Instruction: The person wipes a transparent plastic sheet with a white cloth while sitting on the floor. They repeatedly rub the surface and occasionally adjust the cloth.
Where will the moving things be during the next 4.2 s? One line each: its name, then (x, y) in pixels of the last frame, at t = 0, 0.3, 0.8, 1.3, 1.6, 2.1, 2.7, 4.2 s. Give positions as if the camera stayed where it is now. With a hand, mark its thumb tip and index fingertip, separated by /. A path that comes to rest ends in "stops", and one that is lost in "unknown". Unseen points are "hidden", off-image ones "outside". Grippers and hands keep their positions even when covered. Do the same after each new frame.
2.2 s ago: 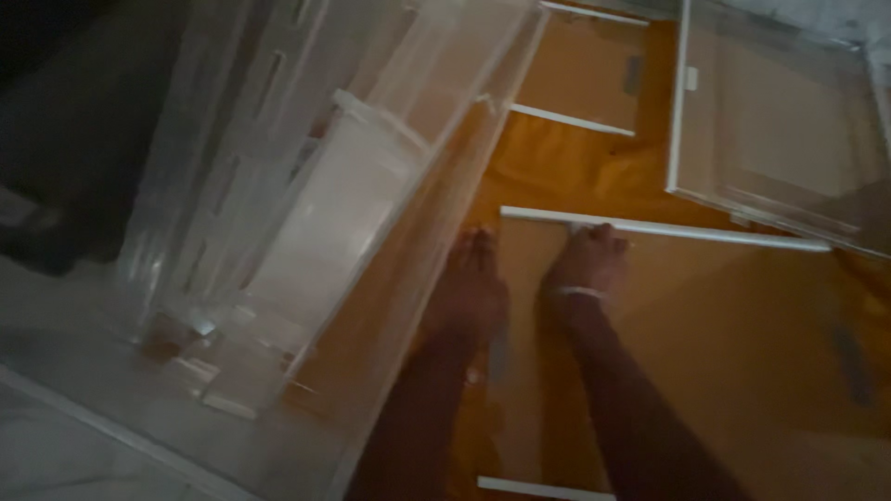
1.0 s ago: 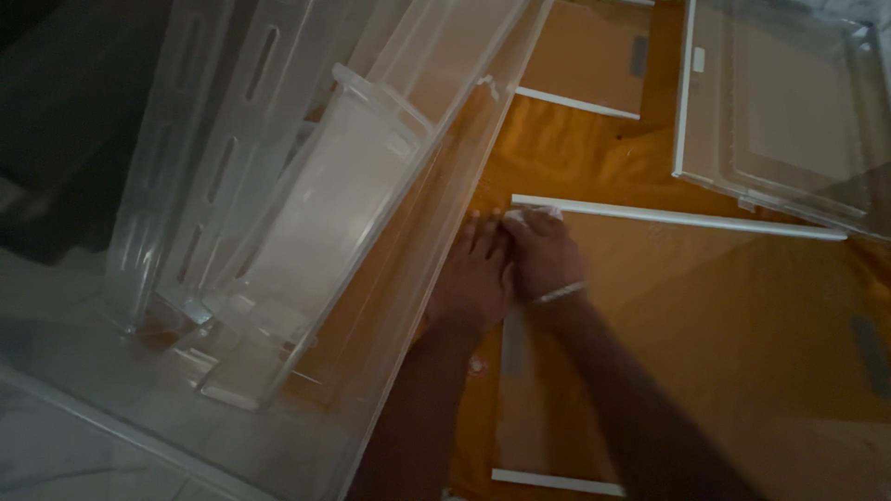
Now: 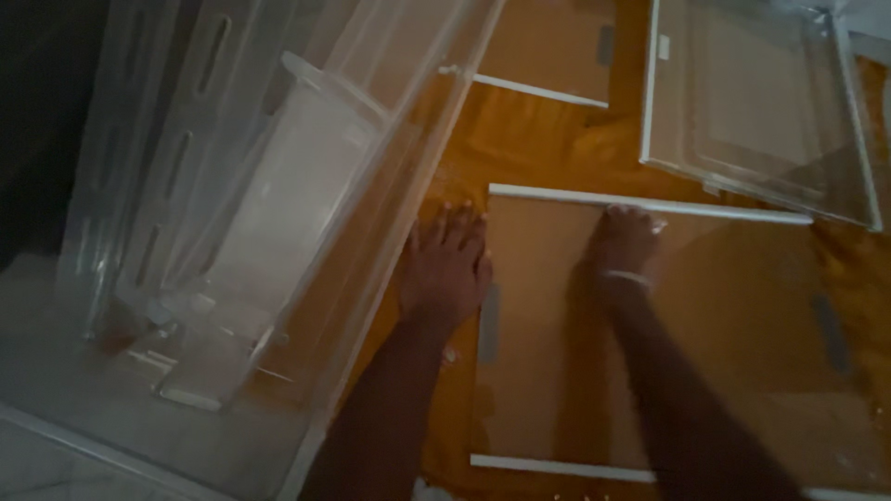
small white cloth: (636, 217) (525, 209) (580, 222) (655, 219) (507, 214) (579, 217) (623, 213) (499, 200)
right hand: (601, 223)/(612, 213) (514, 237)/(511, 217) (549, 252)/(556, 242) (623, 227)/(626, 222) (494, 241)/(491, 226) (553, 234)/(565, 217) (566, 224)/(570, 214) (490, 240)/(480, 209)

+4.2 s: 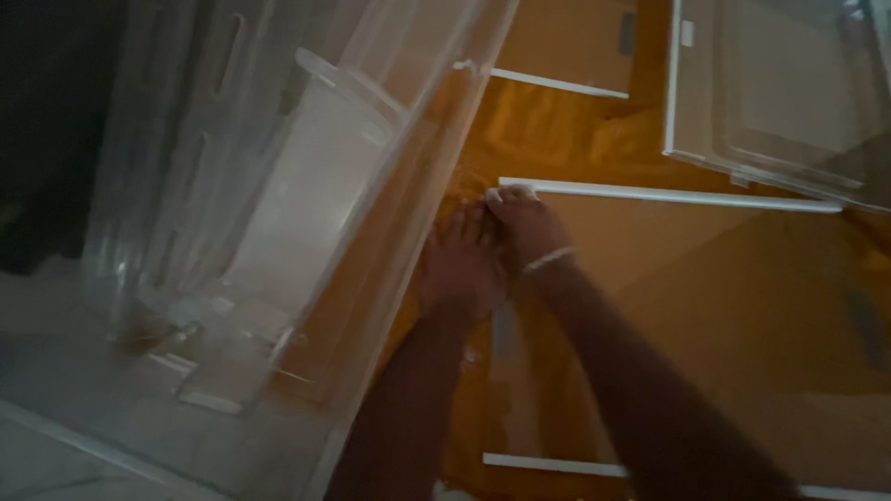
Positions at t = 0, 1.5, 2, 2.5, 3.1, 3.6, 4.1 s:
small white cloth: (510, 193) (626, 204) (557, 197) (544, 201) (572, 201) (652, 209) (643, 205)
right hand: (500, 234)/(490, 203) (598, 230)/(601, 220) (542, 227)/(550, 224) (525, 222)/(529, 217) (549, 220)/(552, 224) (616, 223)/(624, 217) (620, 224)/(624, 206)

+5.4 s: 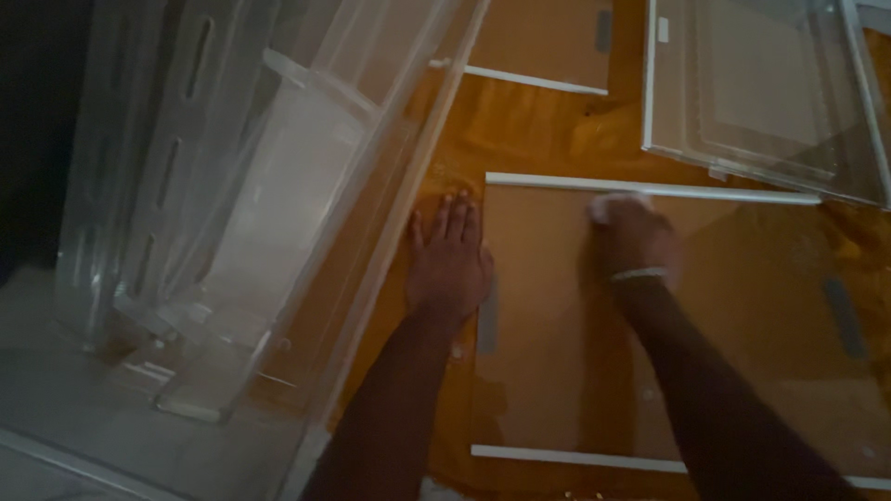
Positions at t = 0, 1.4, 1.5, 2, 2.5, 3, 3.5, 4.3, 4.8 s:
small white cloth: (618, 206) (597, 216) (523, 210) (602, 212) (498, 203) (594, 217) (624, 219) (535, 227) (618, 209)
left hand: (486, 249)/(469, 204) (481, 248)/(464, 206) (482, 247)/(466, 205) (486, 248)/(468, 205) (488, 251)/(473, 205) (485, 252)/(467, 207) (484, 249)/(465, 208) (495, 252)/(487, 210) (496, 275)/(477, 220)
right hand: (605, 233)/(605, 235) (580, 234)/(585, 230) (525, 239)/(529, 234) (567, 234)/(570, 232) (490, 224)/(485, 214) (574, 233)/(582, 222) (611, 248)/(607, 234) (523, 258)/(524, 242) (593, 234)/(600, 227)

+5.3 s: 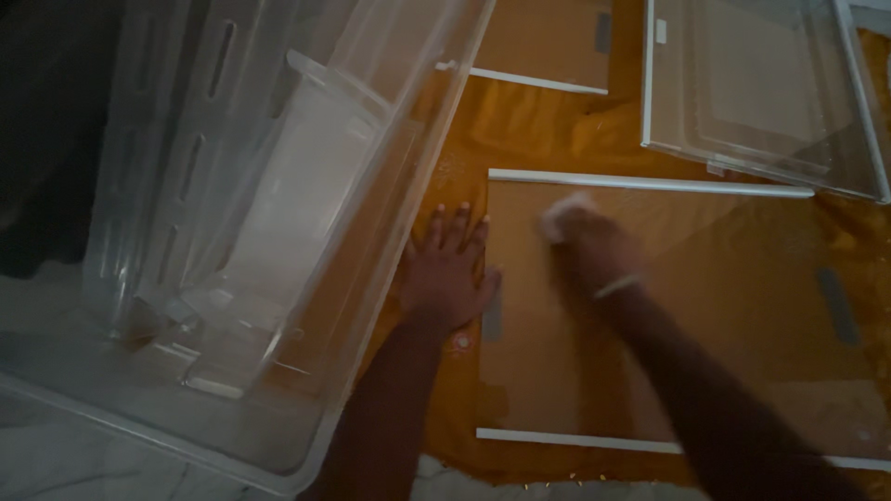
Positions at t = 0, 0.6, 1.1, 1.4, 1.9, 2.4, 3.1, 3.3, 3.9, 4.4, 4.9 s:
small white cloth: (565, 214) (542, 211) (501, 221) (624, 211) (568, 214) (503, 214) (530, 218) (622, 207) (546, 214) (503, 219) (565, 205)
right hand: (560, 240)/(556, 225) (547, 238)/(547, 227) (502, 260)/(504, 237) (608, 232)/(612, 227) (565, 246)/(564, 228) (508, 257)/(502, 236) (516, 241)/(517, 226) (608, 227)/(611, 211) (543, 238)/(539, 216) (498, 241)/(493, 220) (535, 216)/(544, 197)

